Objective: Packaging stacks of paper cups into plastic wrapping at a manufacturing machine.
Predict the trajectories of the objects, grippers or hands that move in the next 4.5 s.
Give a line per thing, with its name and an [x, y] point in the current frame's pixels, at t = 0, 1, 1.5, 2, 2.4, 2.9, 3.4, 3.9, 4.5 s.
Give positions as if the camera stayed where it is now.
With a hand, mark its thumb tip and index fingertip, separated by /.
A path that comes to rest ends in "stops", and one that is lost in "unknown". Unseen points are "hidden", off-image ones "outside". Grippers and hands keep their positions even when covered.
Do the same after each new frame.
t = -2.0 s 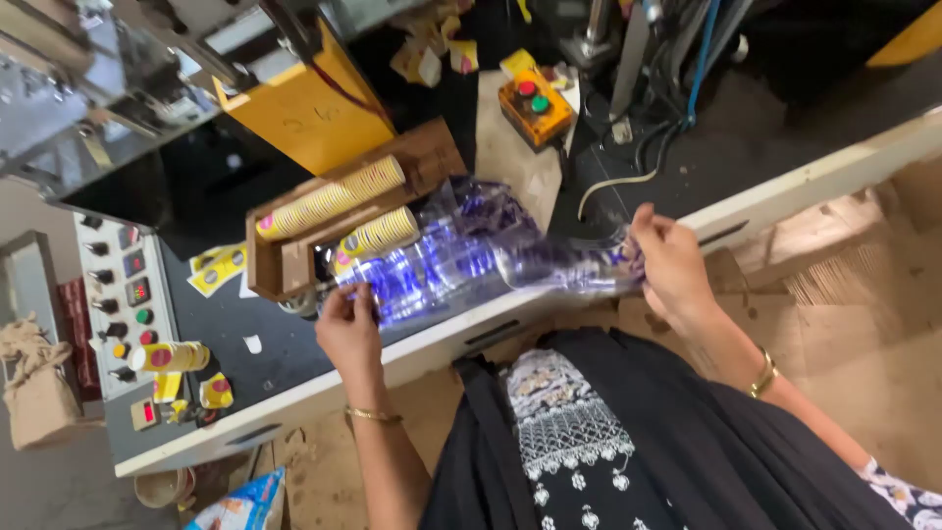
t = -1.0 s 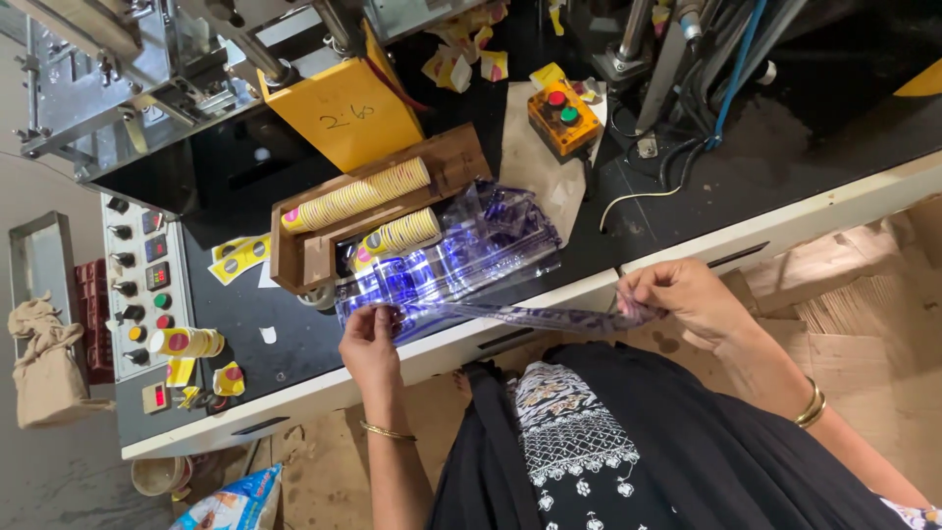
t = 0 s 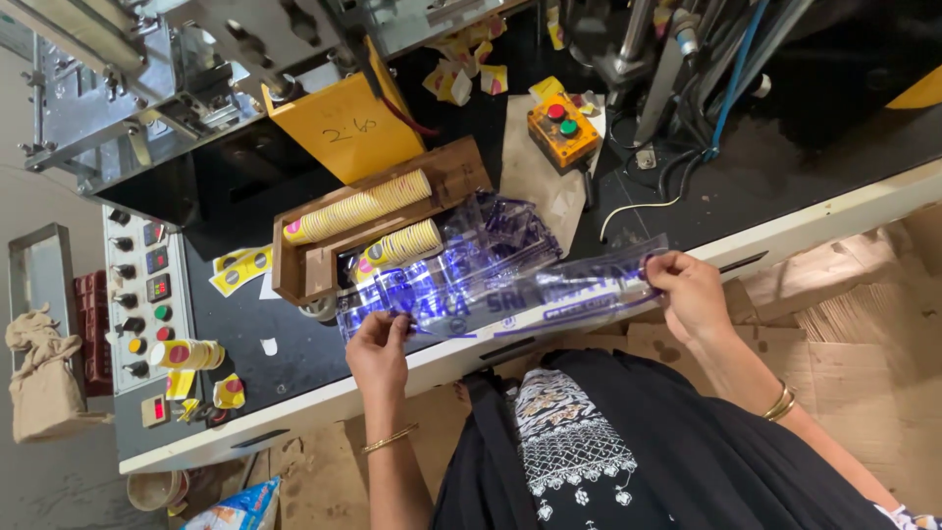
clear plastic sleeve with purple print: [527, 296] [535, 333] [501, 306] [493, 300] [510, 293] [502, 260] [476, 266] [475, 271] [444, 266]
long stack of yellow paper cups: [358, 208] [358, 208] [358, 208] [358, 208] [358, 208] [359, 211] [379, 227] [375, 227] [355, 309]
left hand: [404, 314]/[400, 327] [502, 307]/[496, 297] [440, 279]/[433, 293] [471, 293]/[465, 304] [379, 277]/[379, 280] [311, 243]/[306, 225] [308, 248]/[306, 226] [294, 256]/[303, 222] [308, 190]/[330, 169]
right hand: [650, 265]/[649, 265] [521, 301]/[523, 292] [542, 321]/[518, 320] [494, 284]/[493, 263] [530, 254]/[515, 249] [451, 200]/[460, 199] [429, 225]/[431, 228] [445, 220]/[446, 227] [462, 221]/[440, 226]

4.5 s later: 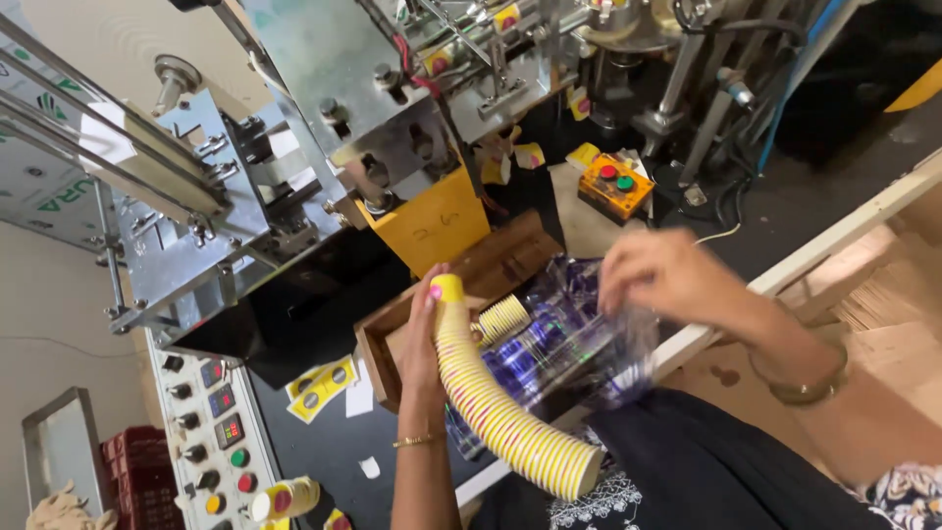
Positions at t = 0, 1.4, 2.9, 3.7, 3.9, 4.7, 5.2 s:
clear plastic sleeve with purple print: [626, 346] [749, 282] [726, 448] [746, 394] [730, 412] [726, 449] [770, 392]
long stack of yellow paper cups: [493, 412] [723, 425] [728, 465] [719, 404] [706, 431] [722, 403] [732, 386]
left hand: [431, 292]/[437, 264] [648, 308]/[584, 261] [698, 479]/[667, 480] [628, 384]/[633, 339] [638, 420]/[627, 370] [652, 415]/[663, 414] [694, 396]/[703, 383]
right hand: [631, 295]/[611, 304] [662, 261]/[671, 267] [767, 482]/[774, 468] [714, 352]/[722, 344] [716, 352]/[723, 345] [704, 434]/[694, 440] [705, 401]/[710, 375]

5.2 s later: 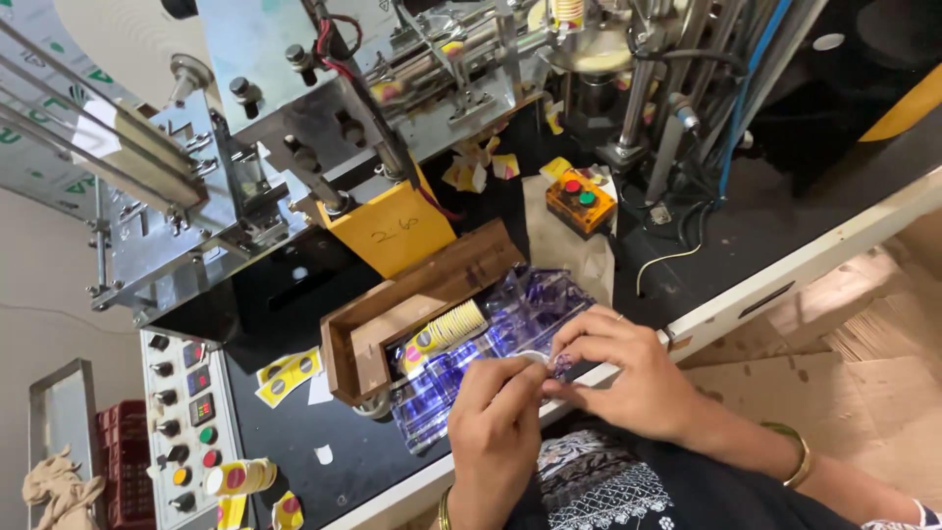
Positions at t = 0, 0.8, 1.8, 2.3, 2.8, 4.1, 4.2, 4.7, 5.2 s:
clear plastic sleeve with purple print: [548, 368] [557, 392] [525, 528] outside outside hidden hidden hidden hidden
long stack of yellow paper cups: [530, 364] [553, 382] outside outside outside hidden hidden hidden hidden
short stack of yellow paper cups: [449, 328] [449, 328] [449, 328] [449, 328] [449, 328] [491, 294] [483, 293] [440, 293] [431, 305]
left hand: [538, 381]/[539, 368] [539, 392]/[540, 383] [567, 493]/[510, 441] outside outside [494, 319]/[465, 257] [486, 325]/[459, 253] [433, 348]/[414, 298] [430, 349]/[399, 317]
right hand: [557, 389]/[559, 365] [566, 429]/[584, 399] [545, 445]/[556, 444] unknown

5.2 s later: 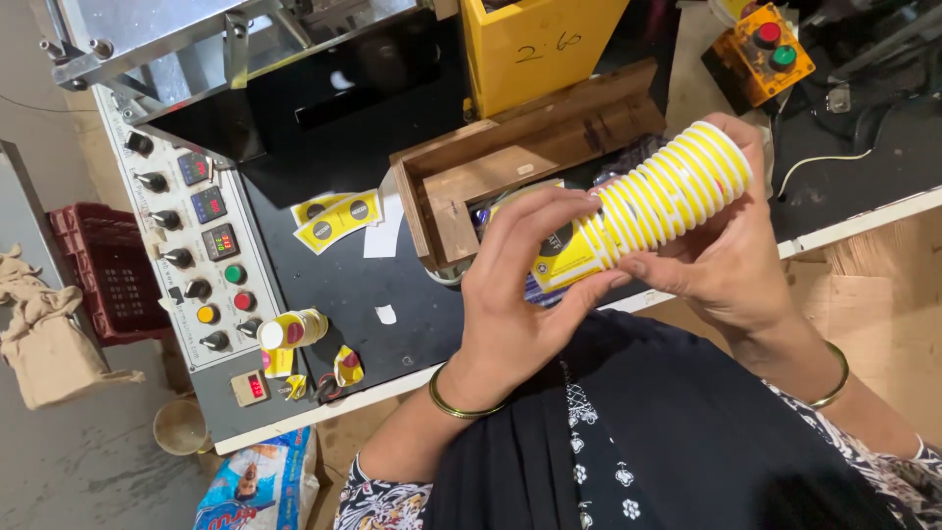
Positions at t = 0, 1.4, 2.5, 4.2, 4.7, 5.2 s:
short stack of yellow paper cups: [648, 203] [515, 171] [469, 173] [469, 173] [469, 173] [465, 180]
single yellow paper cup: hidden [361, 263] [278, 338] hidden hidden [265, 346]
left hand: [618, 272]/[580, 212] [358, 280]/[347, 243] [290, 347]/[250, 327] unknown
right hand: [631, 263]/[689, 128] [534, 161]/[531, 157] [527, 172]/[543, 135] unknown

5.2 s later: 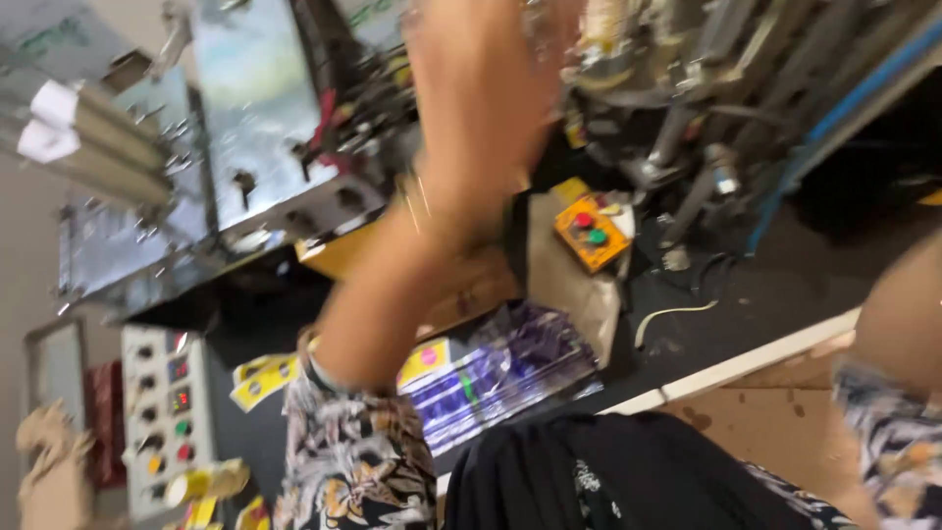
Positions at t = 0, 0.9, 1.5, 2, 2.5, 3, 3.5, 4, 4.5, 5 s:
long stack of yellow paper cups: hidden [440, 302] [395, 310] [368, 317] [377, 318] [375, 322] [381, 316] stops
short stack of yellow paper cups: hidden hidden hidden [491, 289] [432, 344] [432, 344] [436, 352] [427, 349] stops
clear plastic sleeve with purple print: hidden hidden hidden hidden hidden hidden hidden [498, 347] [492, 332] [456, 383]

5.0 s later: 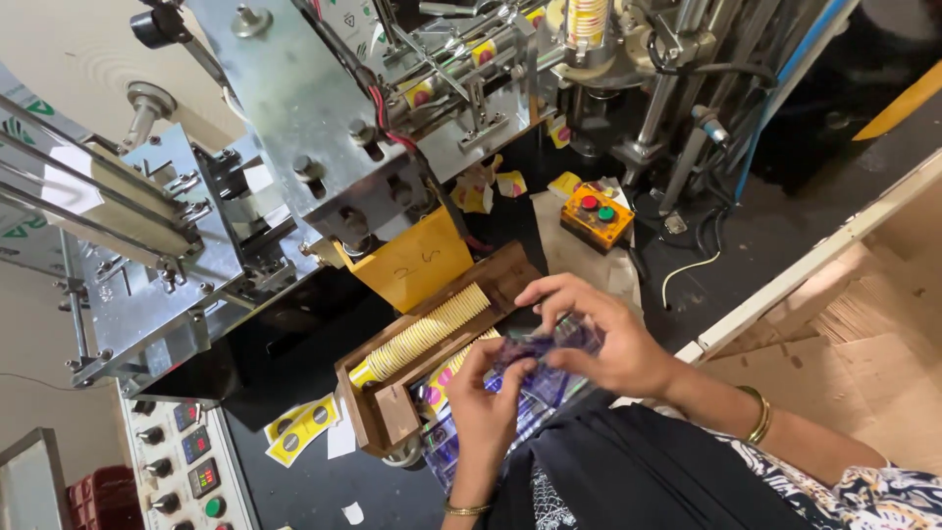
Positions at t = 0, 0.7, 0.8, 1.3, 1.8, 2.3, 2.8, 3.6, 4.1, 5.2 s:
clear plastic sleeve with purple print: [542, 353] [539, 414] [530, 412] [489, 408] [487, 398] [502, 394] [525, 381] [631, 359] [645, 373] [671, 402]
left hand: [528, 366]/[516, 347] [524, 430]/[516, 399] [493, 445]/[486, 418] [351, 457]/[346, 451] [316, 463]/[338, 470] [365, 455]/[365, 467] [386, 435]/[391, 440] [576, 421]/[562, 405] [675, 425]/[657, 407] [646, 429]/[641, 440]
right hand: [552, 358]/[546, 324] [575, 393]/[575, 385] [587, 368]/[585, 362] [617, 336]/[602, 323] [626, 297]/[621, 298] [629, 285]/[619, 303] [677, 285]/[669, 311] [696, 359]/[712, 349] [677, 400]/[680, 395] [696, 431]/[689, 435]

